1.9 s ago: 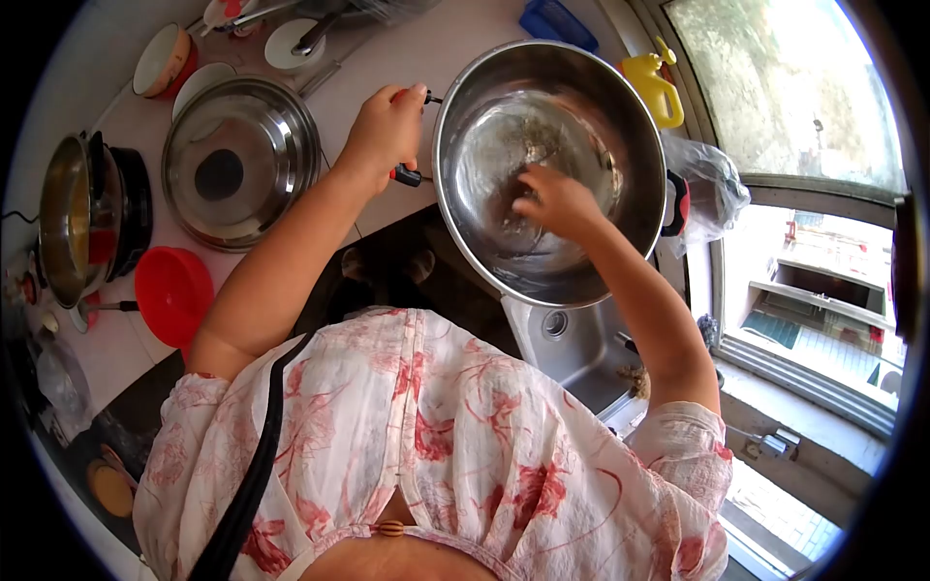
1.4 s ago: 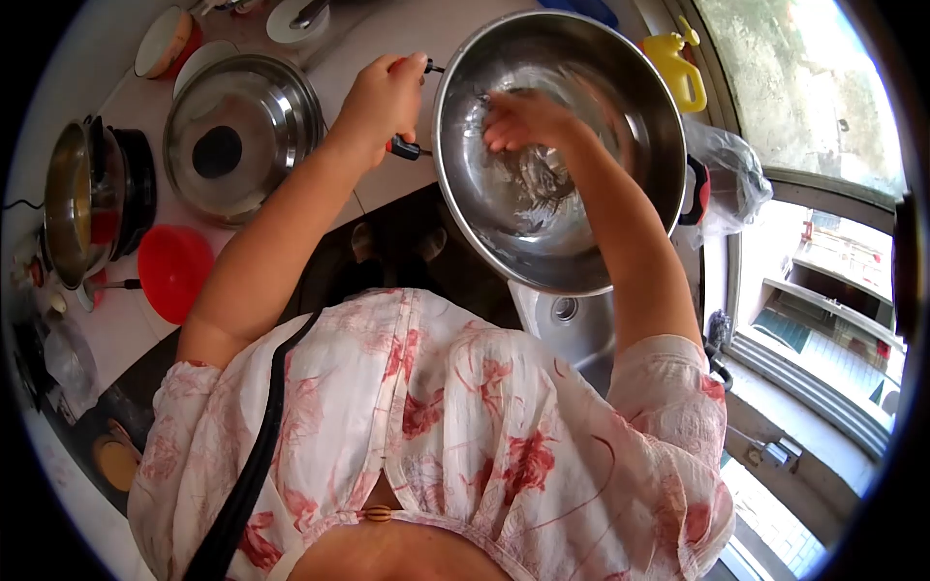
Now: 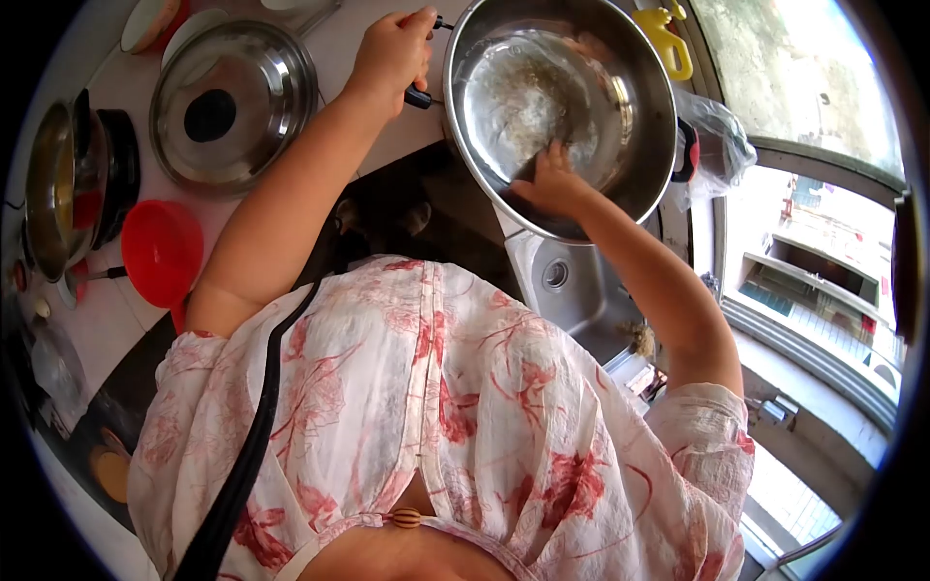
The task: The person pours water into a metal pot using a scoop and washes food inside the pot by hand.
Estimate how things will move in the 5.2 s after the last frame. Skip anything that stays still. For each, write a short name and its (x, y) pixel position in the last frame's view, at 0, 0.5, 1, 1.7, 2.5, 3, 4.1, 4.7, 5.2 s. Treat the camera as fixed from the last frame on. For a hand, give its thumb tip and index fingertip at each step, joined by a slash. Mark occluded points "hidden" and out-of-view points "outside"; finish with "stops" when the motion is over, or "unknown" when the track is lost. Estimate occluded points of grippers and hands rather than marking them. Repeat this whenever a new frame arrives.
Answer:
right hand: (518, 181)/(548, 148) (566, 184)/(577, 147) (491, 190)/(499, 146) (480, 142)/(497, 95) (482, 105)/(492, 126) (529, 107)/(530, 126) (503, 124)/(522, 131) (546, 110)/(559, 116) (506, 73)/(518, 89)

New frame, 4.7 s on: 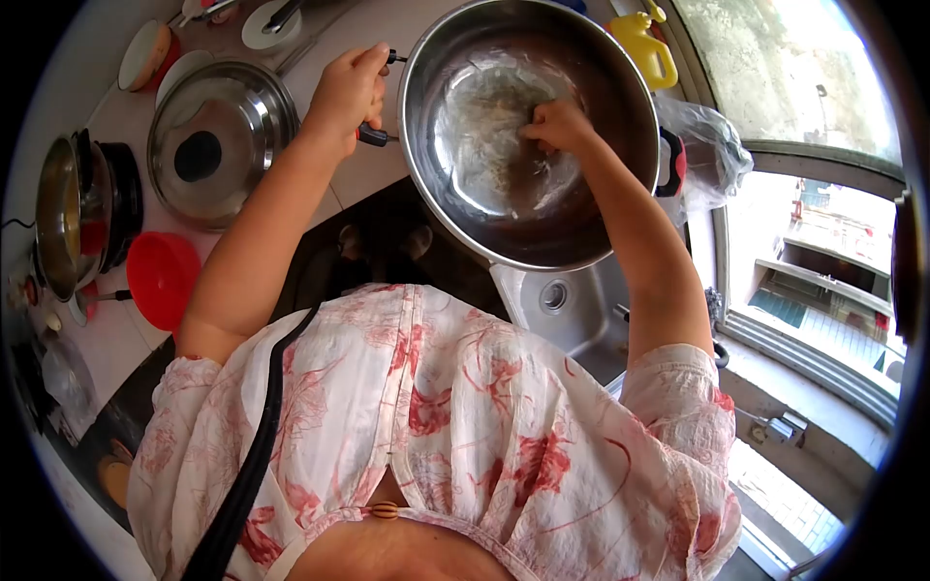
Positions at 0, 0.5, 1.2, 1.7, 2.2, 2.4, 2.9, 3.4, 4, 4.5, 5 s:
right hand: (521, 132)/(537, 137) (476, 98)/(491, 113) (491, 104)/(508, 124) (437, 115)/(462, 132) (517, 158)/(530, 125) (503, 216)/(514, 168) (473, 202)/(492, 157) (462, 214)/(481, 164) (484, 150)/(511, 104) (461, 163)/(472, 113) (459, 111)/(481, 71)

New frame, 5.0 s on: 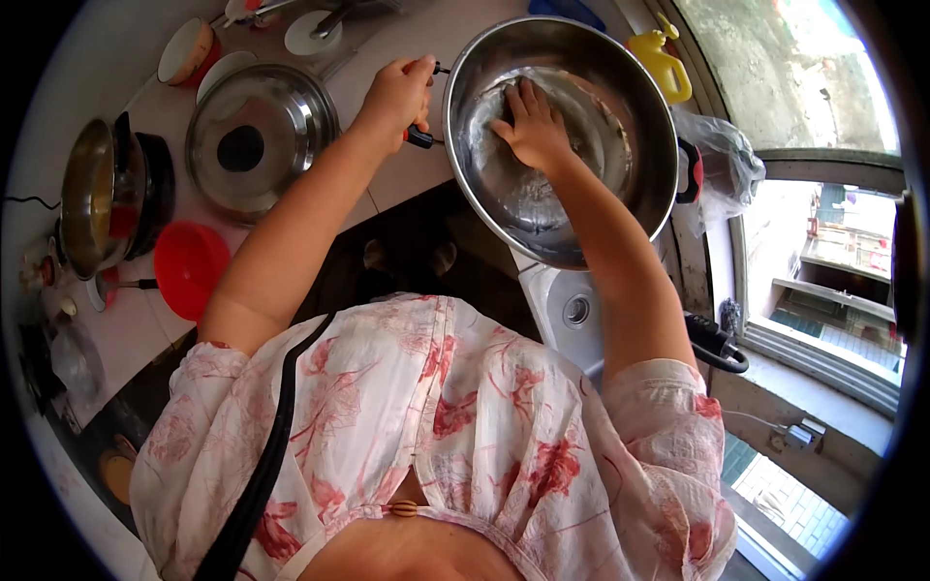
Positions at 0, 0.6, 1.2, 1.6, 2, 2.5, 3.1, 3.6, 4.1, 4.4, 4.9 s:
right hand: (493, 122)/(513, 85) (506, 189)/(526, 145) (509, 192)/(518, 145) (496, 185)/(499, 141) (506, 140)/(530, 104) (532, 149)/(551, 107) (510, 213)/(523, 171) (514, 194)/(535, 149) (512, 187)/(540, 148) (504, 218)/(529, 174) (504, 200)/(526, 158)

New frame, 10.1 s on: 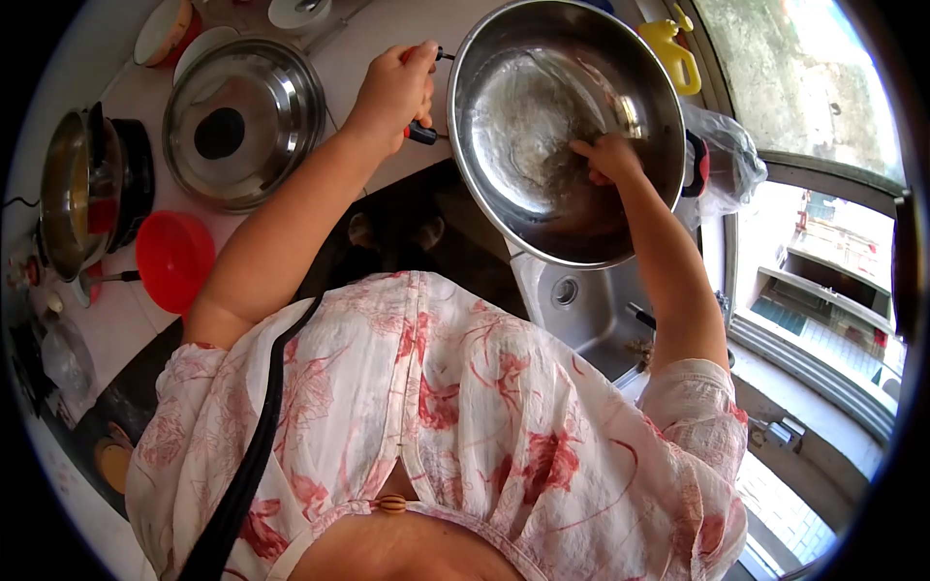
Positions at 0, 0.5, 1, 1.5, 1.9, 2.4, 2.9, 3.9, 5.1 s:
right hand: (575, 146)/(592, 166) (523, 117)/(536, 137) (532, 109)/(543, 125) (523, 110)/(539, 126) (531, 138)/(548, 152) (532, 111)/(544, 125) (554, 117)/(568, 133) (537, 140)/(559, 149) (509, 82)/(509, 106)

